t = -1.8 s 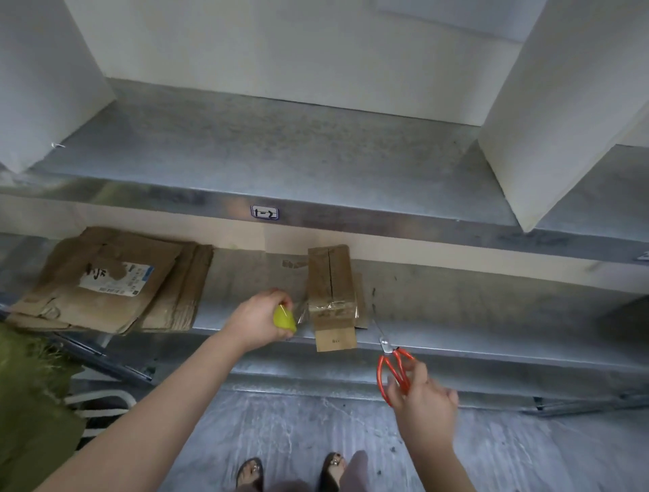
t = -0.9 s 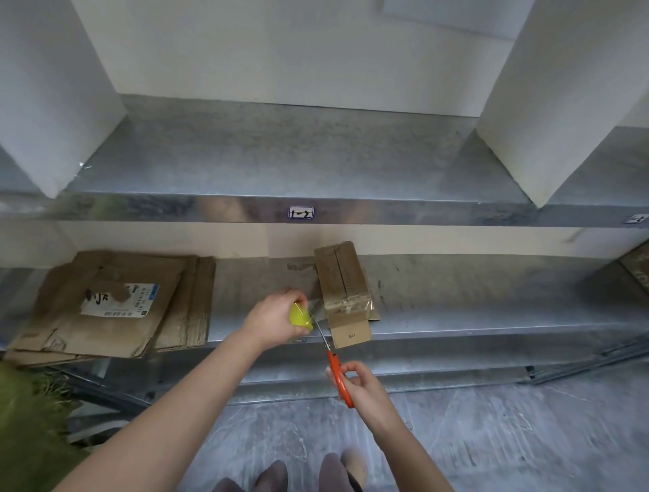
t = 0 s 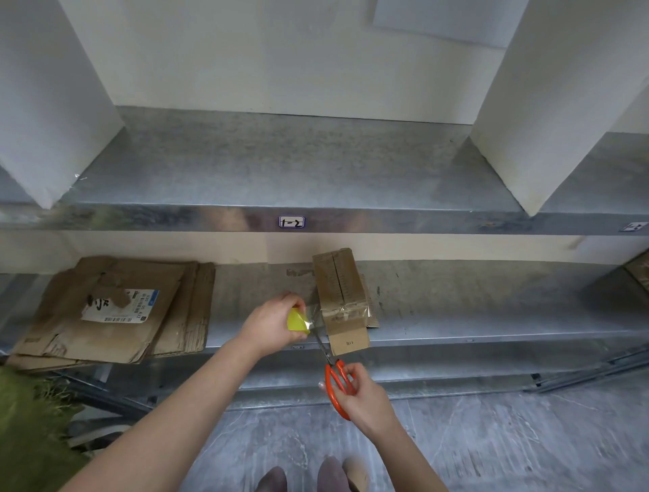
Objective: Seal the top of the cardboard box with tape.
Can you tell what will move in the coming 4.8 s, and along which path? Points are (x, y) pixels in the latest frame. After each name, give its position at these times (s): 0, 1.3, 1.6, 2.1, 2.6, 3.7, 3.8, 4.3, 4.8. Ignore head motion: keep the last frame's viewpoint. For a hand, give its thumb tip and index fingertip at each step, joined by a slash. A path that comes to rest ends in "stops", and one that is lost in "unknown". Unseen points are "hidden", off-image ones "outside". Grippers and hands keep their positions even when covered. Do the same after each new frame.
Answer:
yellow roll of clear tape: (296, 321) (295, 324) (297, 325) (274, 318) (293, 318) (214, 322) (220, 318) (228, 314) (226, 312)
red-handled scissors: (335, 370) (411, 315) stops
left hand: (306, 335)/(303, 312) (311, 338)/(302, 315) (309, 338)/(301, 316) (286, 325)/(291, 307) (302, 335)/(299, 309) (244, 350)/(234, 313) (248, 347)/(240, 310) (236, 356)/(249, 318) (250, 338)/(250, 307)
right hand: (321, 379)/(337, 377) (376, 333)/(372, 304) (344, 326)/(340, 305) (354, 331)/(347, 302) (333, 323)/(328, 305) (257, 349)/(264, 354) (267, 336)/(271, 342) (276, 331)/(279, 334) (273, 327)/(280, 315)

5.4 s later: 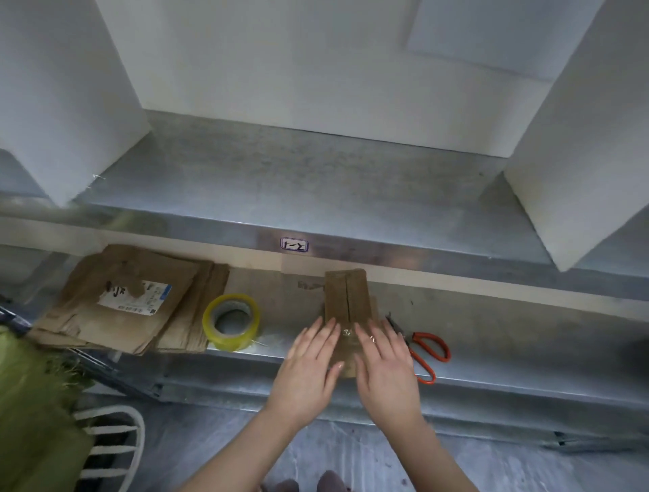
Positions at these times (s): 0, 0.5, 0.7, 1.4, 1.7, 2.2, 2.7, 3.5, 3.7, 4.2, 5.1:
small brown cardboard box: (347, 312) (347, 312) (353, 319) (352, 317) (351, 317) (353, 319) (359, 322) (355, 324) (351, 319) (356, 320) (352, 316)
left hand: (341, 360)/(338, 327) (346, 350)/(334, 323) (344, 345)/(335, 319) (330, 339)/(342, 312) (343, 335)/(343, 311) (353, 335)/(346, 313) (352, 337)/(341, 283) (342, 354)/(328, 296) (334, 352)/(320, 296) (360, 361)/(333, 320) (270, 353)/(270, 328)
right hand: (360, 354)/(359, 328) (377, 354)/(376, 323) (379, 360)/(377, 323) (387, 342)/(372, 319) (373, 336)/(370, 319) (369, 338)/(373, 317) (378, 339)/(383, 318) (374, 333)/(396, 312) (374, 321)/(388, 305) (364, 335)/(382, 317) (311, 362)/(305, 335)

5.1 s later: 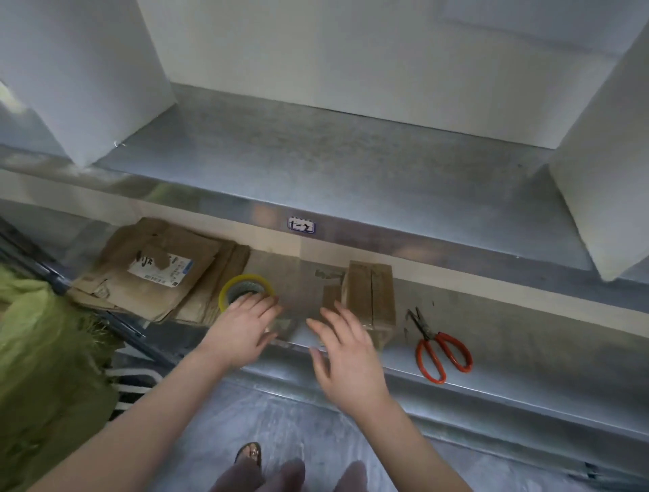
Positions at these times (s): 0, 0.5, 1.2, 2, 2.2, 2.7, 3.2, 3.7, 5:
small brown cardboard box: (369, 302) (369, 302) (369, 302) (369, 302) (369, 302) (369, 302) (369, 302) (369, 302) (359, 312)
yellow roll of clear tape: (246, 296) (244, 296) (235, 309) (321, 344) (312, 361) (320, 325) (311, 341) (328, 334) (312, 323)
left hand: (276, 335)/(279, 310) (240, 340)/(257, 312) (241, 327)/(261, 293) (327, 369)/(325, 323) (331, 373)/(326, 336) (335, 344)/(322, 300) (337, 344)/(331, 299) (344, 339)/(357, 303) (316, 334)/(322, 306)
right hand: (314, 349)/(311, 322) (291, 328)/(297, 309) (272, 323)/(284, 327) (394, 340)/(409, 348) (403, 338)/(417, 344) (415, 324)/(427, 331) (400, 326)/(409, 330) (390, 324)/(398, 322) (373, 324)/(382, 295)

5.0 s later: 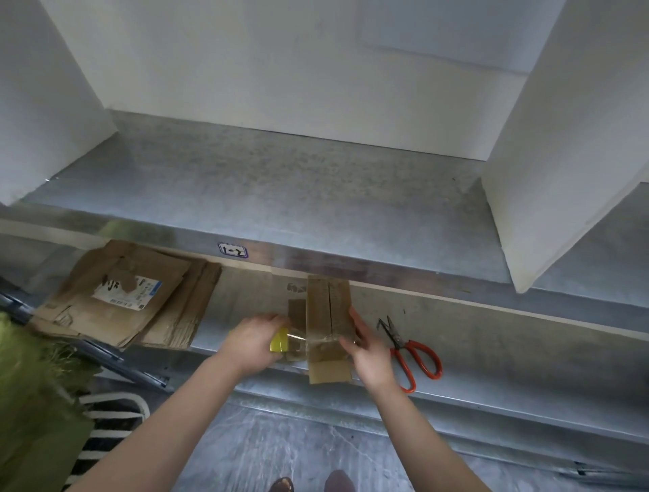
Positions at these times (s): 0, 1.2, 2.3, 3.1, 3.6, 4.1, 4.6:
yellow roll of clear tape: (278, 340) (278, 348) (266, 345) (267, 346) (270, 352) (263, 345) (271, 345)
red-handled scissors: (409, 354) (405, 357) (285, 412) (295, 404) (300, 404) (314, 395) (367, 411)
left hand: (283, 351)/(289, 322) (288, 364)/(286, 331) (269, 362)/(273, 332) (272, 362)/(275, 334) (274, 367)/(277, 339) (268, 360)/(270, 333) (277, 360)/(276, 332)
right hand: (339, 337)/(349, 307) (426, 407)/(428, 387) (260, 416)/(278, 424) (281, 400)/(287, 412) (268, 410)/(299, 402) (287, 402)/(313, 394) (343, 420)/(365, 397)

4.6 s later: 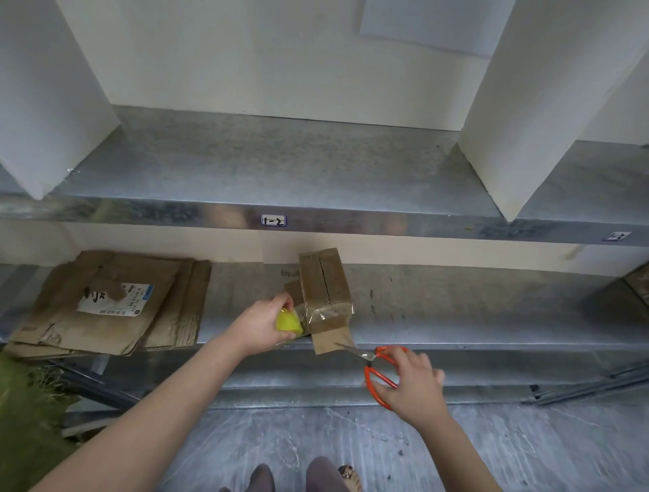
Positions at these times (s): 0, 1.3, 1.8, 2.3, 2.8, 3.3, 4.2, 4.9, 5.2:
yellow roll of clear tape: (287, 322) (290, 322) (277, 318) (268, 313) (243, 320) (220, 324) (208, 311) stops
red-handled scissors: (378, 366) (399, 324) stops
left hand: (295, 334)/(290, 309) (300, 332)/(292, 307) (282, 329)/(282, 306) (274, 329)/(270, 303) (258, 335)/(258, 312) (236, 355)/(234, 315) (219, 363)/(228, 316) (271, 334)/(278, 307) (316, 331)/(312, 306)
right hand: (365, 373)/(378, 351) (355, 331)/(355, 304) (335, 328)/(330, 303) (310, 322)/(306, 301) (255, 323)/(262, 322) (245, 330)/(254, 335) (252, 322)/(259, 324) (289, 336)/(287, 318) (344, 321)/(343, 303)

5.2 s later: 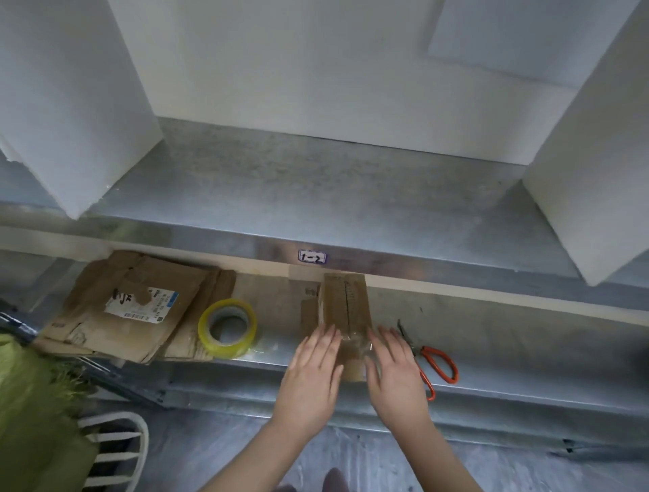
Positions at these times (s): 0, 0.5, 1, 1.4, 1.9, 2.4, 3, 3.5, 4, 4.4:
small brown cardboard box: (344, 315) (344, 315) (344, 321) (346, 322) (345, 321) (343, 322) (341, 329) (347, 315) (344, 324) (347, 319)
left hand: (340, 366)/(338, 336) (334, 355)/(327, 326) (332, 345)/(327, 328) (319, 344)/(337, 325) (336, 342)/(335, 325) (342, 333)/(332, 309) (341, 294)/(327, 281) (346, 335)/(325, 296) (340, 372)/(327, 342) (301, 356)/(301, 320)
right hand: (371, 357)/(371, 335) (370, 361)/(368, 332) (358, 345)/(363, 329) (375, 347)/(367, 325) (358, 342)/(365, 329) (352, 336)/(363, 318) (365, 320)/(368, 309) (361, 336)/(378, 304) (338, 376)/(366, 333) (353, 365)/(377, 328)

